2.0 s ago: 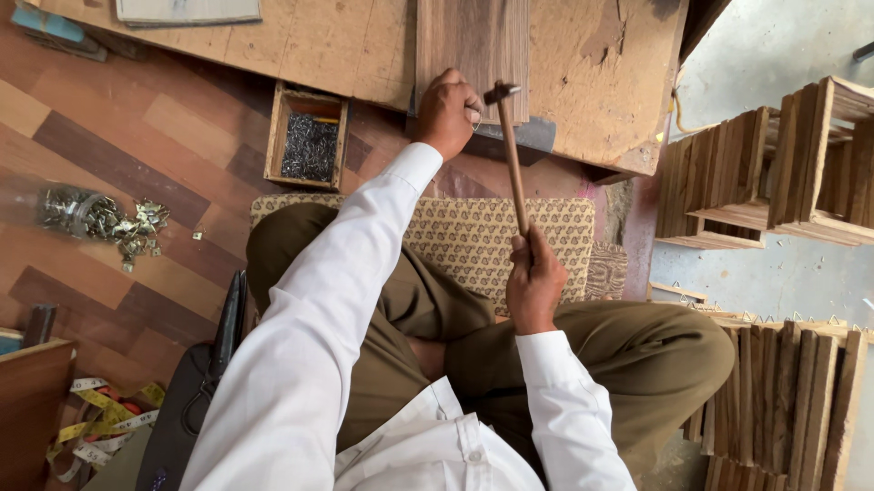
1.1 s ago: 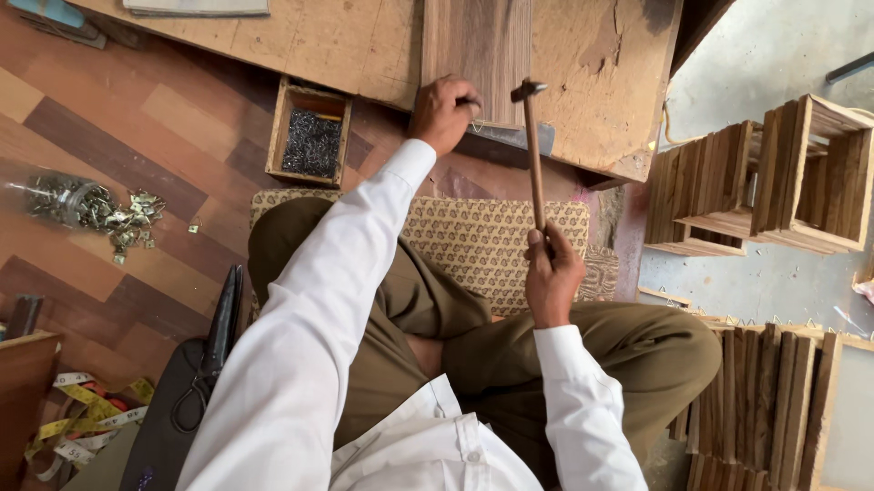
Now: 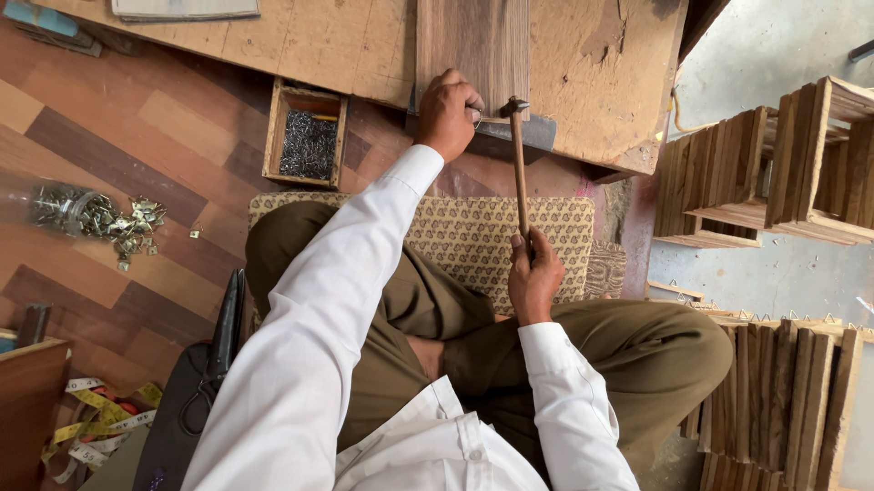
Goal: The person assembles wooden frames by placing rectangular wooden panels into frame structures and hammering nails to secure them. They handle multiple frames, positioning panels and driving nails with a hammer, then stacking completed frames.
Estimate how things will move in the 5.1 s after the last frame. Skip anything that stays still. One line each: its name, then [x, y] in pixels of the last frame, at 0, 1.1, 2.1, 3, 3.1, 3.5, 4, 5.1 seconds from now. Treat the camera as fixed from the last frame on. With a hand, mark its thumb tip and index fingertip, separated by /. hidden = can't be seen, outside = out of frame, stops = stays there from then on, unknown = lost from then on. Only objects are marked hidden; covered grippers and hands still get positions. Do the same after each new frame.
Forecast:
wooden-handled hammer: [520, 180] [510, 178] [507, 181] [573, 191] [573, 194] [572, 194] [573, 196] [551, 248]
wooden frame with brown wood-grain backing: [472, 48] [472, 51] [474, 48] [480, 39] [487, 41] [480, 47] [486, 36] [497, 37]
left hand: [472, 113]/[475, 109] [476, 107]/[471, 111] [455, 104]/[459, 105] [481, 111]/[486, 108] [487, 81]/[500, 70] [470, 124]/[479, 125] [495, 80]/[490, 89] [314, 158]/[325, 150]
right hand: [517, 235]/[527, 226] [518, 234]/[527, 221] [527, 231]/[538, 216] [567, 230]/[577, 223] [562, 227]/[571, 219] [546, 230]/[549, 222] [540, 228]/[544, 217] [568, 116]/[575, 94]

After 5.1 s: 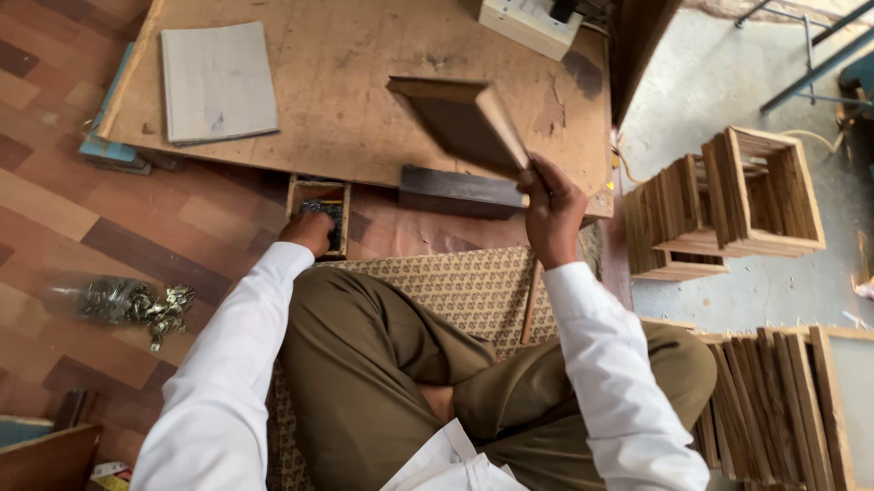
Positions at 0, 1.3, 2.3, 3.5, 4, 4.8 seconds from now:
wooden-handled hammer: [534, 284] [538, 254] [503, 229] [522, 211] [507, 225] [538, 255]
wooden frame with brown wood-grain backing: [462, 125] [441, 135] [440, 139] [443, 143] [440, 135] [445, 150]
left hand: [322, 238]/[331, 231] [440, 172]/[444, 176] [451, 183]/[452, 182] [438, 177]/[445, 158] [440, 175]/[442, 153] [408, 204]/[404, 194]
right hand: [526, 175]/[529, 159] [518, 296]/[527, 277] [510, 284]/[514, 275] [529, 279]/[538, 263] [525, 279]/[531, 269] [553, 268]/[556, 259]

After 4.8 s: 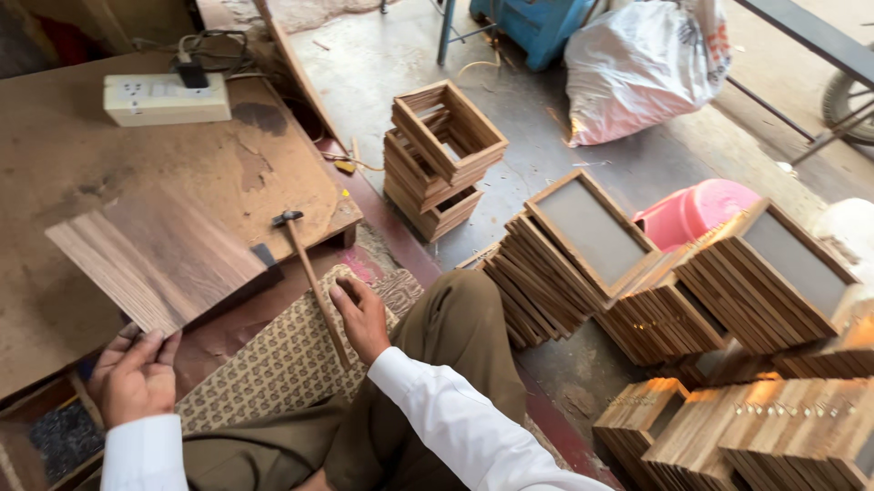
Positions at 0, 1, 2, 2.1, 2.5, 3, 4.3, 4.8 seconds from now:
wooden frame with brown wood-grain backing: [157, 259] [622, 199] [588, 224] stops
empty light wooden frame: [451, 125] [451, 125] [451, 125] [451, 125] [449, 125] [344, 109] [284, 223] [269, 248]
left hand: [153, 335]/[140, 330] [235, 341]/[239, 333] [241, 350]/[242, 348] [247, 347]/[249, 344] [259, 340]/[261, 335] [235, 311]/[235, 301] [228, 311]/[223, 297] [225, 321]/[221, 312]
right hand: [334, 289]/[337, 278] [605, 250]/[606, 237] [439, 176]/[453, 168] [442, 179]/[457, 163] [458, 162]/[460, 160] [409, 181]/[403, 171] [366, 246]/[362, 239] [356, 256]/[354, 252]

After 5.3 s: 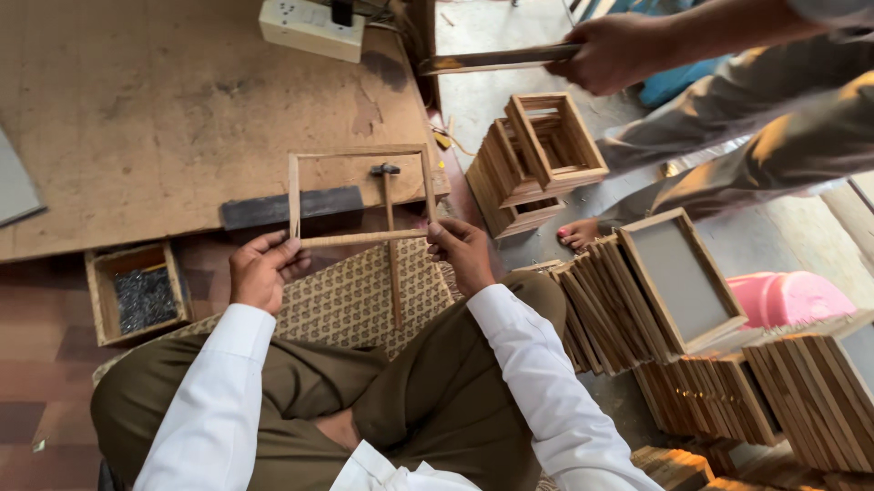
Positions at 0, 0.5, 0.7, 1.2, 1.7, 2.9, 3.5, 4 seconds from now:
wooden-handled hammer: [392, 247] [392, 247] [392, 243] [399, 246] [365, 241] [392, 360] [401, 358] [401, 358]
empty light wooden frame: [362, 195] [242, 174] [236, 161] [246, 158] [245, 151] [218, 195] [214, 192] [240, 178]
left hand: [291, 242]/[291, 234] [243, 233]/[238, 231] [263, 225]/[264, 221] [270, 207]/[285, 203] [281, 202]/[286, 204] [299, 207]/[294, 187] [266, 221]/[272, 218] [279, 215]/[294, 206]
right hand: [435, 226]/[430, 225] [409, 257]/[413, 249] [396, 274]/[411, 243] [405, 268]/[399, 264] [391, 278]/[393, 262] [397, 381]/[393, 365] [415, 244]/[417, 231] [412, 231]/[414, 223]

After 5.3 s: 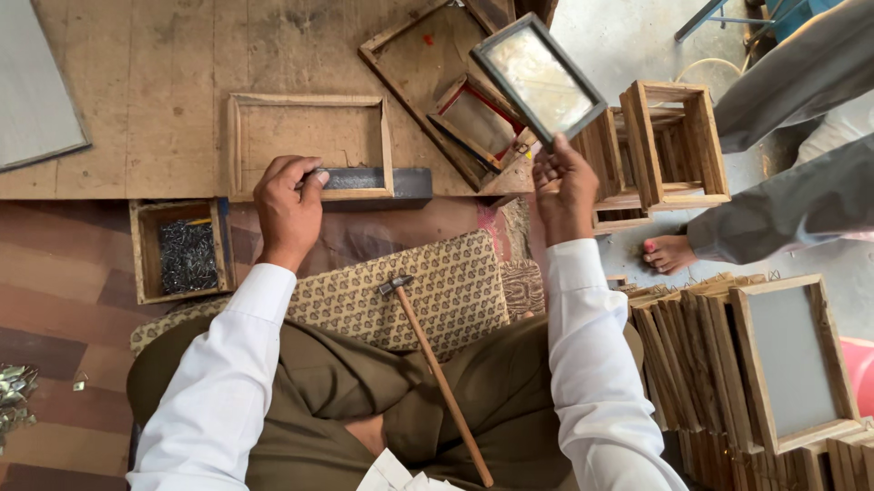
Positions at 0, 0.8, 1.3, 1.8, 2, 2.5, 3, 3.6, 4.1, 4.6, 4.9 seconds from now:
empty light wooden frame: [310, 147] [310, 144] [310, 144] [309, 143] [310, 143] [311, 143] [323, 136] stops
small black glazed frame: [538, 79] [496, 106] [506, 105] [507, 106] [516, 96] [527, 90] [532, 95] [532, 95] [532, 95] [532, 95] [541, 95]
small red-edged wooden frame: [479, 121] [464, 131] [470, 129] [470, 130] [483, 116] [492, 110] [497, 115] [497, 115] [497, 115] [497, 115] [506, 116]
large glazed wooden frame with orange dot: [451, 85] [451, 85] [451, 85] [451, 85] [451, 85] [451, 85] [451, 85] [451, 85] [462, 86] [465, 88] [470, 90]
left hand: [322, 173]/[319, 162] [321, 169]/[319, 162] [319, 167]/[319, 159] [317, 163]/[315, 155] [316, 163]/[316, 155] [337, 190]/[340, 178] [338, 188]/[357, 180] [351, 190]/[354, 179] stops
right hand: [562, 139]/[555, 144] [525, 150]/[518, 156] [526, 145]/[524, 147] [532, 146]/[527, 146] [543, 144]/[538, 143] [542, 133]/[541, 130] [475, 170]/[484, 156] [487, 171]/[502, 177] [521, 162]/[543, 165] [528, 150]/[538, 143] [537, 151]/[544, 142]

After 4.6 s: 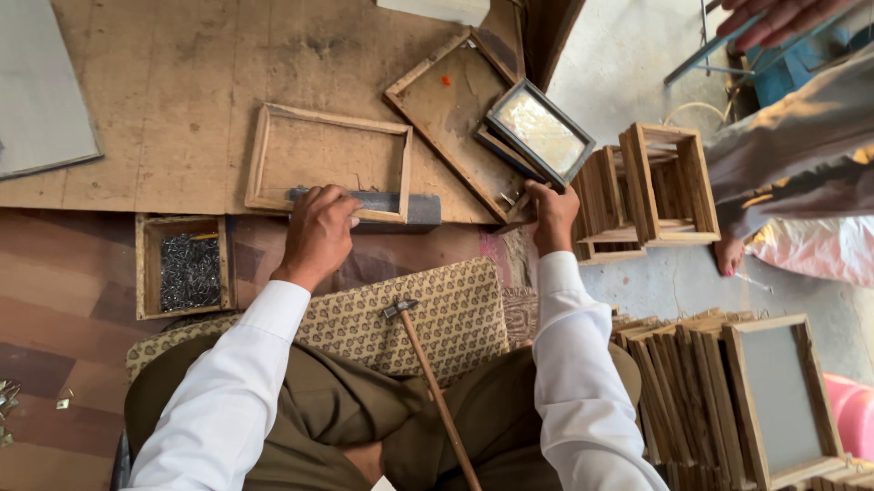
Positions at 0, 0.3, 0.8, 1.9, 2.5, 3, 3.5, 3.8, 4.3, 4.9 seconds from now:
empty light wooden frame: [330, 162] [330, 161] [327, 162] [341, 162] [345, 160] [357, 152] stops
small black glazed frame: [539, 132] [544, 131] [543, 140] [495, 104] outside outside outside stops
small red-edged wooden frame: [507, 150] [511, 150] [510, 156] [458, 128] outside hidden hidden hidden hidden hidden
large glazed wooden frame with orange dot: [478, 123] [482, 125] [483, 133] [412, 104] outside stops
pale grey rectangular panel: [38, 89] [38, 89] [38, 89] [38, 89] [38, 89] [38, 89] [38, 89] [3, 72] outside outside
left hand: [352, 216]/[357, 205] [355, 215]/[358, 206] [351, 215]/[357, 207] [371, 214]/[381, 200] [384, 201]/[385, 201] [391, 197]/[396, 195] [111, 140]/[39, 146] [86, 141]/[36, 163] [51, 176]/[39, 175] [21, 152]/outside
right hand: [531, 182]/[540, 177] [539, 183]/[546, 175] [567, 162]/[552, 164] [519, 142]/[501, 137] outside [473, 263]/[472, 252] [440, 303]/[445, 286] [438, 301]/[446, 287] [433, 303]/[438, 289] [437, 296]/[441, 282]

